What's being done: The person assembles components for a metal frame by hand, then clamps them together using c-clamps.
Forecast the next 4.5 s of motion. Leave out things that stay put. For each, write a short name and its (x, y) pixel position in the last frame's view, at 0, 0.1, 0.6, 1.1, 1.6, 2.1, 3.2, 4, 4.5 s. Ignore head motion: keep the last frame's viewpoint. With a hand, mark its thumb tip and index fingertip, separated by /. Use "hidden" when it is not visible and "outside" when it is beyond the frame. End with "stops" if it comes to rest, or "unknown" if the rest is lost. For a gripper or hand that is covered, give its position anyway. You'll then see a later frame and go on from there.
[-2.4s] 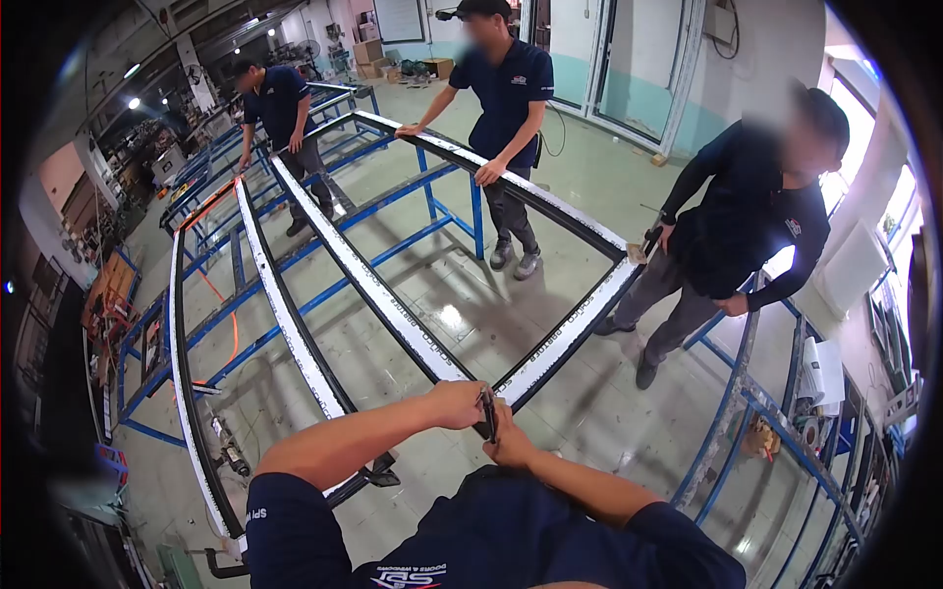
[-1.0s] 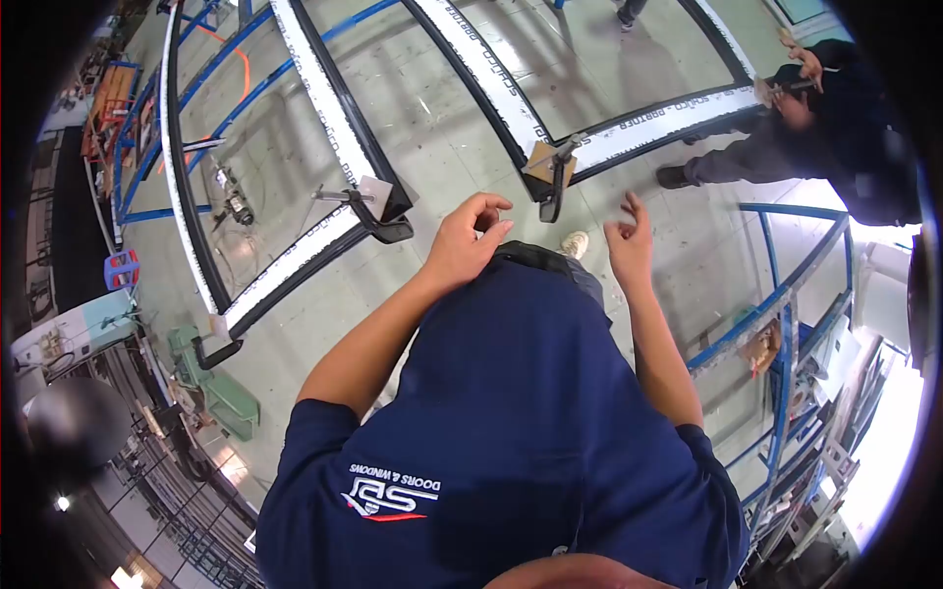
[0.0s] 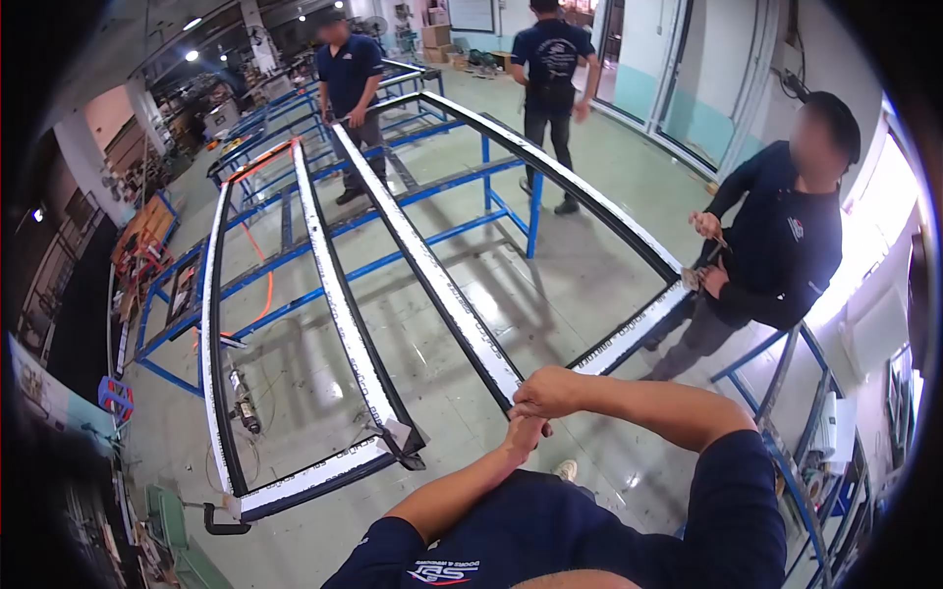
black C-clamp: hidden hidden (644, 420) (609, 425) (570, 428) (531, 430) stops
left hand: (548, 411)/(549, 420) (545, 410)/(544, 421) (540, 408)/(538, 414) (541, 408)/(540, 410) (543, 421)/(536, 418) (556, 476)/(551, 477) (717, 529)/(709, 539) (517, 568)/(515, 562) (459, 561)/(457, 554)
right hand: (515, 413)/(528, 406) (514, 414)/(528, 407) (507, 413)/(529, 404) (509, 410)/(518, 387) (615, 467)/(626, 453) (615, 469)/(626, 452) outside outside outside

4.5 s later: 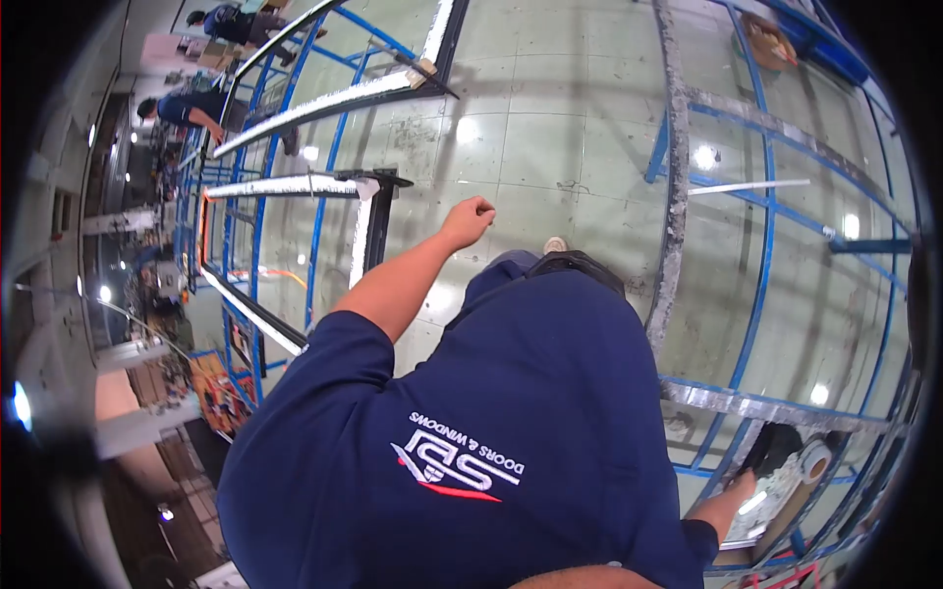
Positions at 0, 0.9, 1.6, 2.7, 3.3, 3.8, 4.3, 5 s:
black cloth: (772, 448) (823, 440) (568, 16) outside outside (461, 27) (472, 77) (485, 75)
left hand: (494, 213)/(492, 212) (478, 211)/(476, 210) (448, 128)/(453, 127) outside outside (459, 41)/(462, 44) (441, 83)/(443, 90) (440, 93)/(441, 101)

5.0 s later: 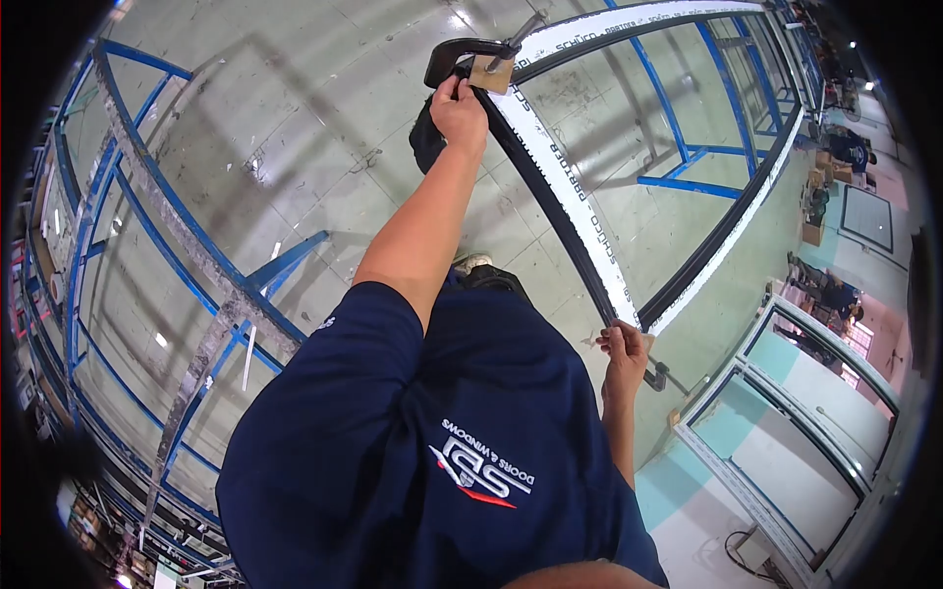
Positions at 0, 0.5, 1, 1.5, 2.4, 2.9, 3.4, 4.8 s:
black cloth: (426, 138) (411, 111) (428, 135) (416, 123) (427, 132) (424, 121) (425, 125) (466, 169)
left hand: (462, 80)/(456, 76) (460, 87)/(455, 82) (462, 80)/(457, 78) (463, 92)/(460, 90) (464, 86)/(463, 84) (461, 77)/(457, 77) (471, 96)/(469, 93) (503, 134)/(505, 136)
right hand: (616, 327)/(613, 321) (611, 296)/(609, 287) (609, 317)/(609, 310) (598, 305)/(598, 296) (602, 328)/(605, 317) (600, 343)/(604, 333) (602, 333)/(605, 322) (580, 357)/(584, 347)

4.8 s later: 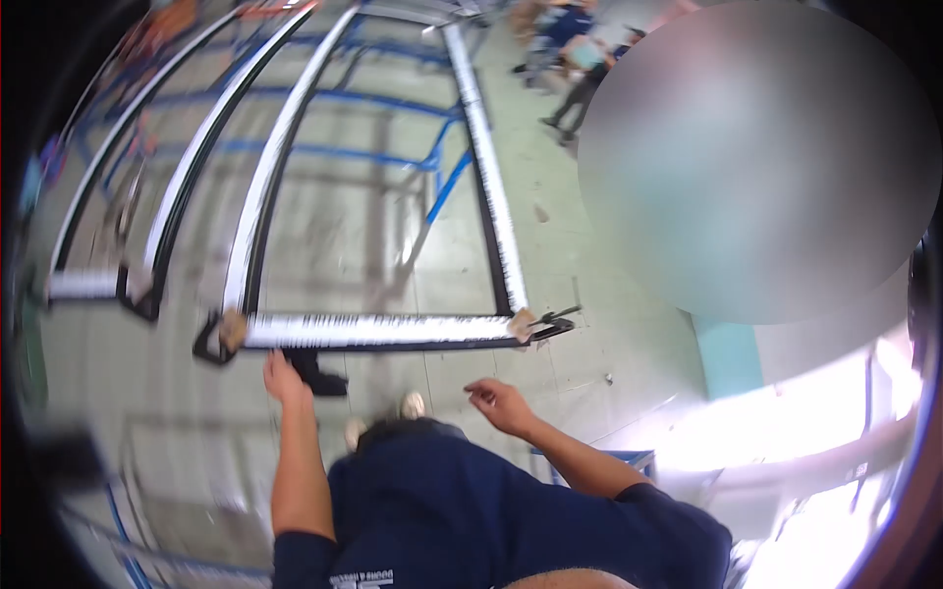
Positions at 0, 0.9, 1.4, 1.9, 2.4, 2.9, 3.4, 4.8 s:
black cloth: (314, 374) (237, 459) (156, 584) hidden hidden hidden hidden hidden
left hand: (281, 348)/(284, 346) (172, 504)/(171, 501) unknown
right hand: (472, 398)/(468, 389) (403, 390)/(397, 383) (351, 390)/(341, 383) (252, 418)/(245, 413) (103, 425)/(101, 421) (49, 400)/(50, 398) unknown

